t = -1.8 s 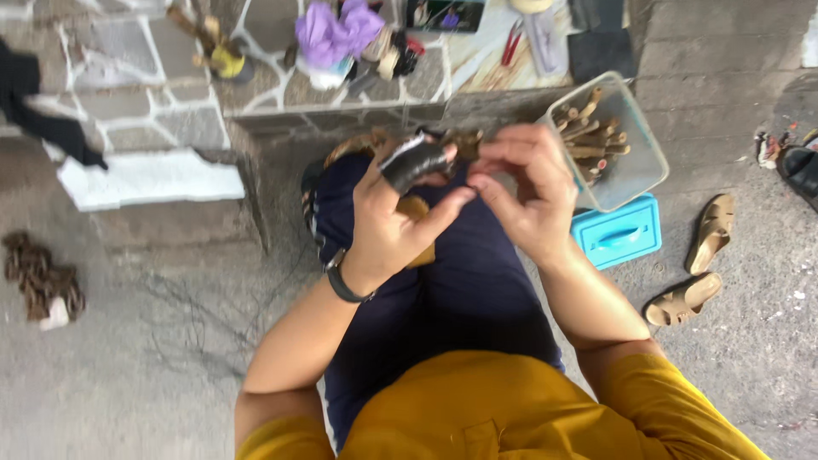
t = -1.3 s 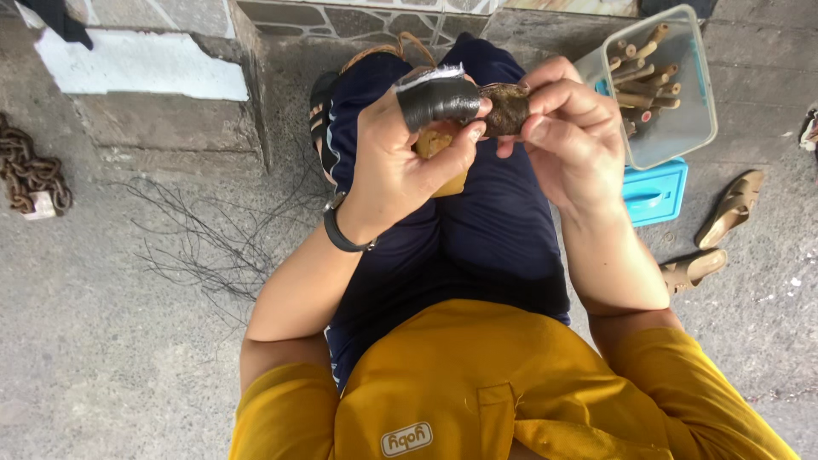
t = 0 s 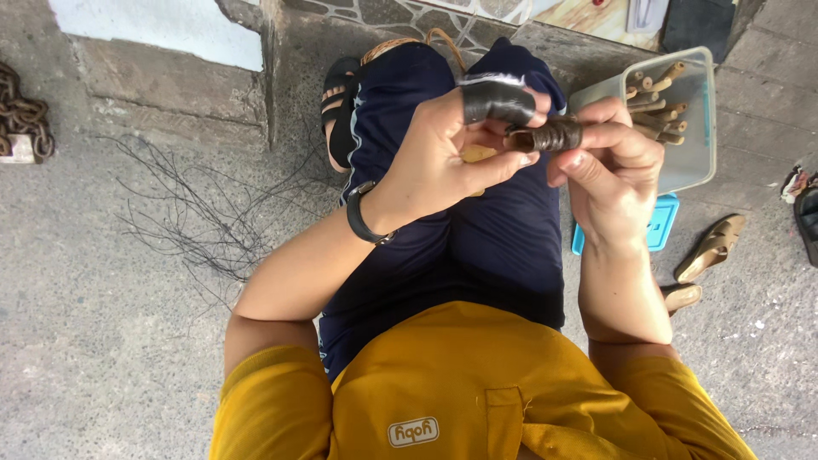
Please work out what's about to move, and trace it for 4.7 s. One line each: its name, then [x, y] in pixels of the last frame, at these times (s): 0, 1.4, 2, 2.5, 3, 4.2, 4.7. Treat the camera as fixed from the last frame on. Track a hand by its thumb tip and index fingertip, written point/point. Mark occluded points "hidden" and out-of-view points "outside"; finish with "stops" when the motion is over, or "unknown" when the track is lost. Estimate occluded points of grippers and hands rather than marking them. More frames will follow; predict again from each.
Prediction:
dark brown finger sleeve: [547, 137] [643, 146] [582, 150] [534, 141] [540, 139] [525, 130] [623, 107]
left hand: [535, 162]/[539, 115] [456, 149]/[458, 84] [463, 116]/[437, 105] [472, 30]/[513, 63] [458, 140]/[417, 142] [530, 141]/[537, 102] [491, 111]/[518, 30]
right hand: [563, 160]/[573, 141] [594, 171]/[591, 153] [537, 200]/[539, 196] [562, 169]/[549, 173] [565, 131]/[549, 134] [511, 180]/[538, 70] [604, 147]/[611, 93]

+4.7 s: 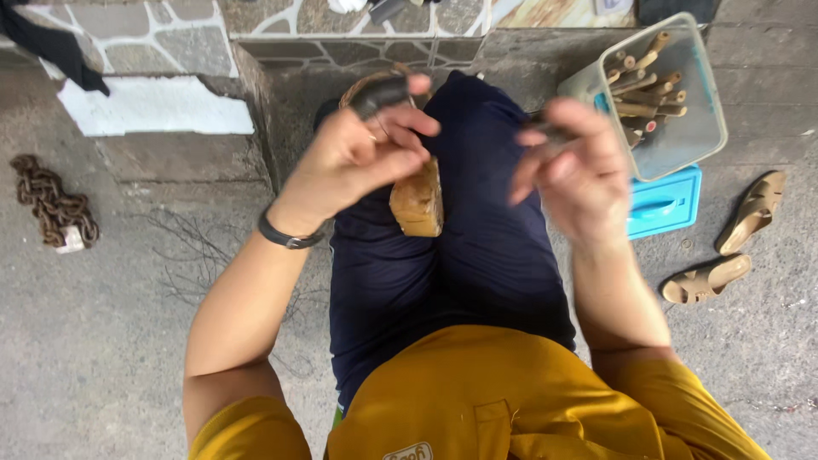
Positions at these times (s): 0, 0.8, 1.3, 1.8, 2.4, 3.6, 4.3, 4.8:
dark brown finger sleeve: [552, 133] [474, 185] [514, 170] [465, 212] [460, 223] [445, 229] [466, 172] [482, 131]
left hand: [420, 166]/[425, 90] [406, 171]/[374, 185] [428, 146]/[456, 152] [434, 112]/[454, 139] [414, 114]/[433, 138] [342, 138]/[367, 165] [350, 135]/[372, 162] [350, 128]/[370, 143]
right hand: [542, 175]/[540, 120] [507, 193]/[494, 194] [480, 200]/[473, 180] [476, 190]/[463, 199] [467, 198]/[453, 206] [442, 200]/[431, 212] [447, 198]/[445, 177] [460, 170]/[480, 166]

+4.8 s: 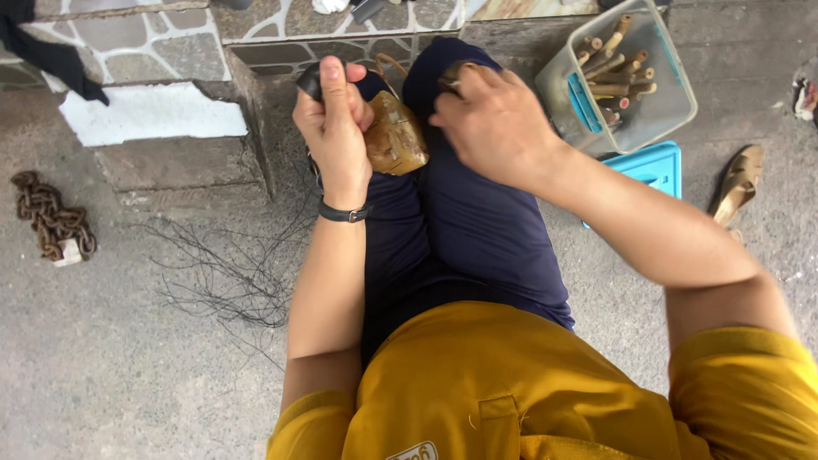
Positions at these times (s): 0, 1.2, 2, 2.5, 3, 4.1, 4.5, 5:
dark brown finger sleeve: [454, 79] [456, 160] [431, 145] [417, 137] [423, 146] [434, 120] [436, 77] [441, 80]
black thread: hidden hidden hidden hidden hidden [352, 93] [336, 60] [340, 54]
left hand: [328, 67]/[348, 87] [324, 65]/[355, 79] [326, 68]/[356, 81] [319, 63]/[341, 99] [324, 64]/[357, 79] [304, 25]/[297, 2] outside [382, 10]/[371, 16]
right hand: [436, 119]/[455, 115] [437, 178]/[438, 104] [423, 100]/[378, 56] [407, 144]/[390, 124] [413, 154]/[410, 133] [415, 132]/[412, 104] [422, 100]/[411, 80] [428, 98]/[413, 82]

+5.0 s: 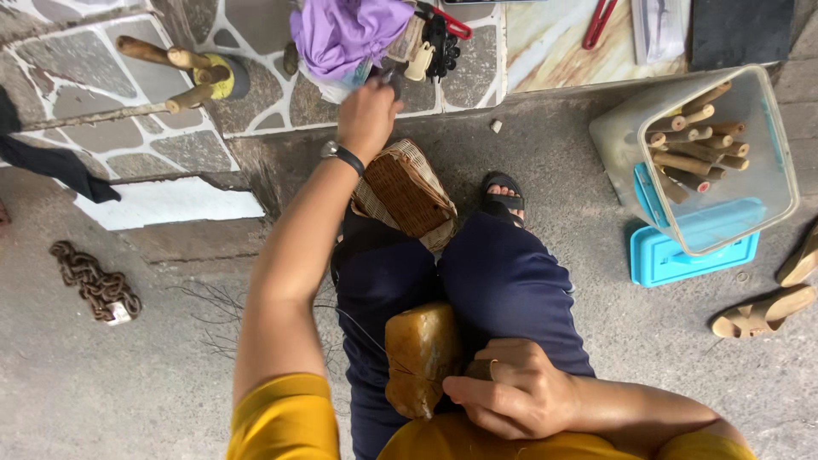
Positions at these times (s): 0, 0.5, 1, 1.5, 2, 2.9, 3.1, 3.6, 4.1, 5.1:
dark brown finger sleeve: [481, 371] [478, 378] [480, 376] [482, 377] [481, 375] [538, 453] [563, 408] hidden hidden [459, 383]
black thread: [358, 326] [357, 334] [361, 332] [364, 335] [370, 344] [428, 368] hidden hidden hidden hidden
purple cloth: [348, 32] [293, 29] [296, 27] [302, 24] [302, 24] [302, 24] [302, 24] [302, 24] [302, 24] hidden
light blue packet: [343, 82] [335, 66] [315, 25] [404, 387] [404, 387] [404, 387] [404, 387] [404, 387] [404, 387] hidden
gray leather finger sleeve: hidden [387, 33] [387, 33] [382, 35] [373, 90] [341, 299] [483, 416] hidden hidden [418, 427]
left hand: [400, 97]/[387, 108] [340, 45]/[346, 54] [331, 52]/[331, 51] [350, 27]/[359, 24] [392, 9]/[403, 9] [332, 292]/[322, 260] [473, 436]/[455, 405] unknown
right hand: [465, 397]/[447, 382] [464, 405]/[445, 388] [466, 406]/[446, 388] [468, 406]/[449, 390] [470, 409]/[450, 387] [504, 445]/[496, 429] [509, 421]/[530, 367] [390, 381]/[368, 365] [398, 433]/[381, 406] [429, 401]/[423, 377]

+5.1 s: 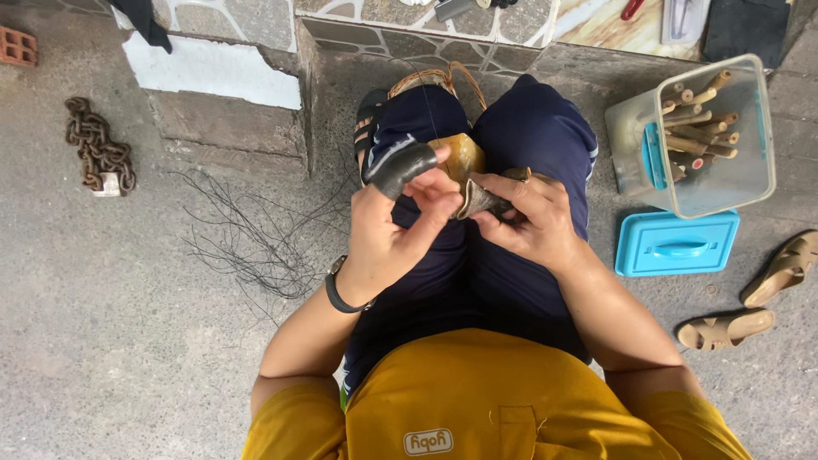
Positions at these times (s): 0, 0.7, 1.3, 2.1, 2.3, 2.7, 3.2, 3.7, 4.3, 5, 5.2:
yellow-brown wax block: [458, 164] [458, 164] [458, 164] [458, 164] [458, 164] [458, 164] [458, 164] [458, 164] [458, 164] [449, 180] [449, 182]
dark brown finger sleeve: [509, 192] [513, 188] [517, 189] [512, 186] [510, 188] [509, 195] [508, 206] [523, 200] [516, 211] [509, 223] [511, 226]
gray leather finger sleeve: [476, 198] [481, 205] [470, 207] [477, 201] hidden hidden hidden hidden [453, 160] hidden hidden
left hand: [471, 198]/[460, 171] [461, 196]/[470, 184] [453, 193]/[464, 180] [473, 221]/[471, 177] [494, 232]/[497, 202] [488, 223]/[506, 200] [438, 184]/[447, 155] [421, 177]/[405, 176] [440, 178]/[466, 213] [447, 163]/[419, 186] [453, 168]/[413, 178]
right hand: [474, 212]/[478, 182] [471, 218]/[475, 185] [469, 219]/[473, 187] [473, 217]/[477, 188] [473, 217]/[481, 194] [469, 218]/[486, 212] [468, 232]/[476, 188] [482, 210]/[476, 182] [486, 199]/[469, 177] [484, 214]/[474, 205] [486, 217]/[479, 216]

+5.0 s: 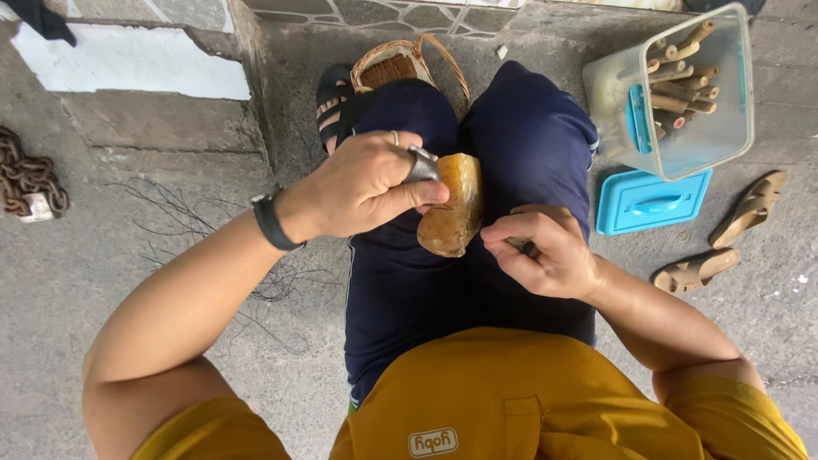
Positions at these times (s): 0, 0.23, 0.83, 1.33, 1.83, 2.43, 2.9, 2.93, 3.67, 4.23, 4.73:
dark brown finger sleeve: [521, 244] [524, 246] [537, 247] [537, 238] [531, 221] [529, 246] [533, 251] [533, 252] [544, 229] [551, 242] [557, 251]
black thread: [460, 220] hidden hidden hidden hidden [464, 230] [465, 226] [465, 226] [482, 236] [482, 228] [484, 235]
gray leather finger sleeve: hidden hidden hidden [415, 178] hidden hidden hidden hidden [432, 182] hidden hidden
left hand: [450, 191]/[417, 212] [455, 191]/[406, 199] [393, 176]/[422, 128] [426, 253]/[411, 260] [468, 192]/[488, 214] [469, 179]/[473, 198] [457, 175]/[462, 199] [458, 175]/[464, 199] [445, 217]/[457, 237] [441, 193]/[445, 214] [439, 196]/[443, 216]
right hand: [491, 232]/[481, 229] [493, 235]/[488, 238] [500, 245]/[505, 229] [515, 243]/[513, 219] [513, 238]/[509, 217] [500, 239]/[495, 245] [506, 244]/[497, 247] [507, 245]/[498, 246] [526, 244]/[520, 228] [520, 251]/[529, 238] [528, 265]/[534, 253]

